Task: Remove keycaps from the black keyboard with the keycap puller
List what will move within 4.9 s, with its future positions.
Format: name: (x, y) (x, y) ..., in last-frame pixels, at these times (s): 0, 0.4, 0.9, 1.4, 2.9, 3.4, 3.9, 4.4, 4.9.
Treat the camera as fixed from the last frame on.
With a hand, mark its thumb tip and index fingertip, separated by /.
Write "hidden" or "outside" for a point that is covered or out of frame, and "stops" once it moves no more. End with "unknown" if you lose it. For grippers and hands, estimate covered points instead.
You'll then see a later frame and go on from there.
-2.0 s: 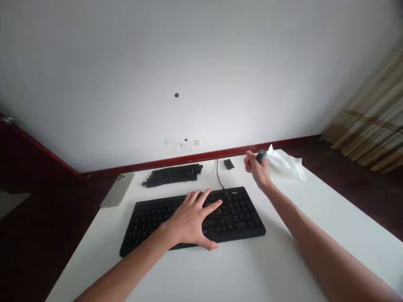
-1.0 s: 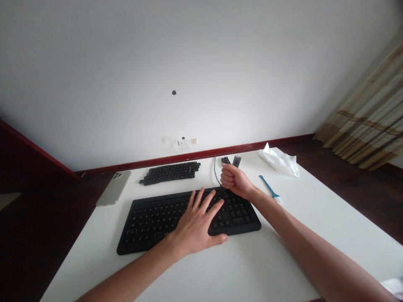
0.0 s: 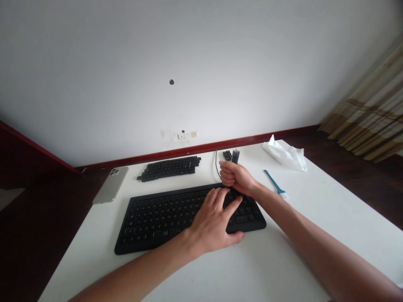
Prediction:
dark keycap puller: (234, 161) (233, 162) (232, 172) (238, 163) (248, 189) (259, 192) (231, 189) (236, 184) (235, 183)
left hand: (244, 236)/(241, 199) (245, 236)/(247, 206) (244, 235)/(249, 209) (245, 236)/(249, 209) (231, 196)/(235, 186) (233, 194)/(237, 188) (218, 172)/(230, 174) stops
right hand: (218, 162)/(232, 172) (217, 165)/(233, 173) (219, 184)/(236, 187) (225, 169)/(239, 175) (224, 184)/(234, 198) (234, 181)/(242, 196) (220, 184)/(223, 181) (221, 180)/(224, 178) (221, 181)/(225, 177)

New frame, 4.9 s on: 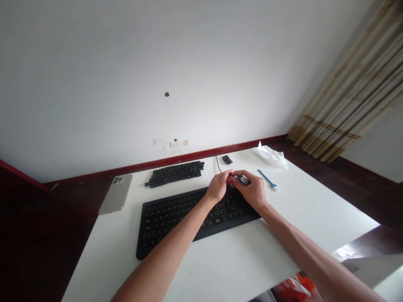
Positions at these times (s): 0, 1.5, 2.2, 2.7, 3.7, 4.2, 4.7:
dark keycap puller: (242, 180) (234, 148) (260, 145) (263, 163) (248, 169) (260, 164) (252, 164)
black keycap: (230, 174) hidden (230, 155) stops
left hand: (227, 171)/(236, 171) (236, 189)/(240, 182) (223, 185)/(232, 185) (229, 189)/(240, 188) (227, 187)/(236, 188) (230, 189)/(239, 188) (231, 189)/(239, 189)
right hand: (230, 178)/(232, 176) (230, 154)/(233, 153) (245, 141)/(253, 155) (249, 158)/(256, 169) (234, 174)/(246, 182) (245, 164)/(252, 172) (240, 165)/(241, 178)

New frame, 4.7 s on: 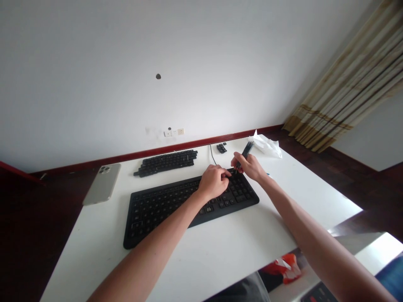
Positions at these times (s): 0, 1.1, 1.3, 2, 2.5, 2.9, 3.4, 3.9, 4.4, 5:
dark keycap puller: (246, 153) (246, 157) (246, 156) (254, 189) (253, 198) (253, 179) (255, 182) stops
left hand: (223, 178)/(232, 177) (222, 177)/(229, 175) (221, 177)/(230, 174) (223, 177)/(230, 178) (231, 183)/(239, 175) (236, 182)/(234, 167) (234, 179)/(237, 172) stops
right hand: (234, 154)/(234, 167) (230, 162)/(232, 171) (230, 164)/(230, 172) (235, 181)/(231, 183) (238, 188)/(234, 190) (236, 170)/(236, 182) (236, 170)/(238, 183) stops

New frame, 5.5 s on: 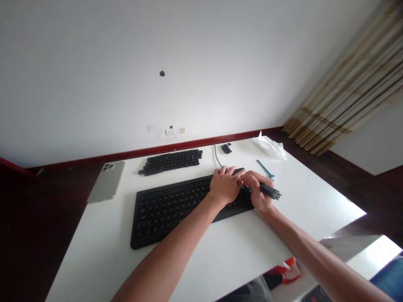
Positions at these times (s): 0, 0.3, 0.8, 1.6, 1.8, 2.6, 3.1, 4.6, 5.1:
dark keycap puller: (268, 190) (272, 189) (250, 180) (241, 142) (237, 143) (239, 141) (281, 143) (259, 151) (263, 163)
left hand: (242, 179)/(245, 170) (242, 173)/(245, 169) (238, 166)/(243, 174) (242, 178)/(241, 170) (241, 179)/(241, 171) (240, 179)/(241, 171) (230, 177)/(240, 177) (235, 179)/(240, 174) (237, 180)/(241, 175)
right hand: (251, 175)/(245, 187) (258, 171)/(254, 180) (239, 176)/(238, 174) (236, 146)/(237, 144) (233, 147)/(235, 146) (235, 143)/(235, 141) (266, 138)/(257, 145) (245, 151)/(250, 164) (245, 157)/(252, 173)

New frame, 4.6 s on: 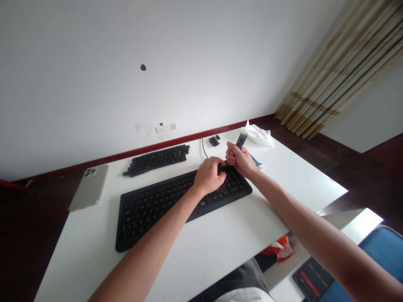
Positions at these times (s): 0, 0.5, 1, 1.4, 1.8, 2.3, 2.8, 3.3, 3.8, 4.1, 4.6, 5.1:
dark keycap puller: (241, 142) (245, 153) (244, 157) (246, 154) (252, 162) (233, 154) (231, 153) (236, 146) (234, 124) (227, 127) stops
black keycap: hidden hidden hidden hidden hidden hidden (218, 151) (228, 147) (230, 131) (225, 133) (224, 134) hidden
left hand: (221, 172)/(226, 166) (223, 172)/(227, 167) (231, 172)/(234, 165) (232, 168)/(235, 167) (230, 165)/(235, 165) (220, 146)/(227, 149) (216, 143)/(219, 141) (204, 139)/(210, 142) (205, 139)/(214, 145) (207, 139)/(216, 147) (210, 140)/(216, 148) (212, 142)/(217, 147)
right hand: (227, 142)/(234, 155) (228, 149)/(236, 165) (227, 154)/(235, 167) (230, 153)/(236, 167) (235, 151)/(239, 166) (220, 155)/(221, 152) (219, 154)/(220, 150) (229, 149)/(229, 140) (230, 131)/(229, 129) (226, 136)/(225, 134) (225, 137)/(223, 134) (223, 134)/(221, 133)

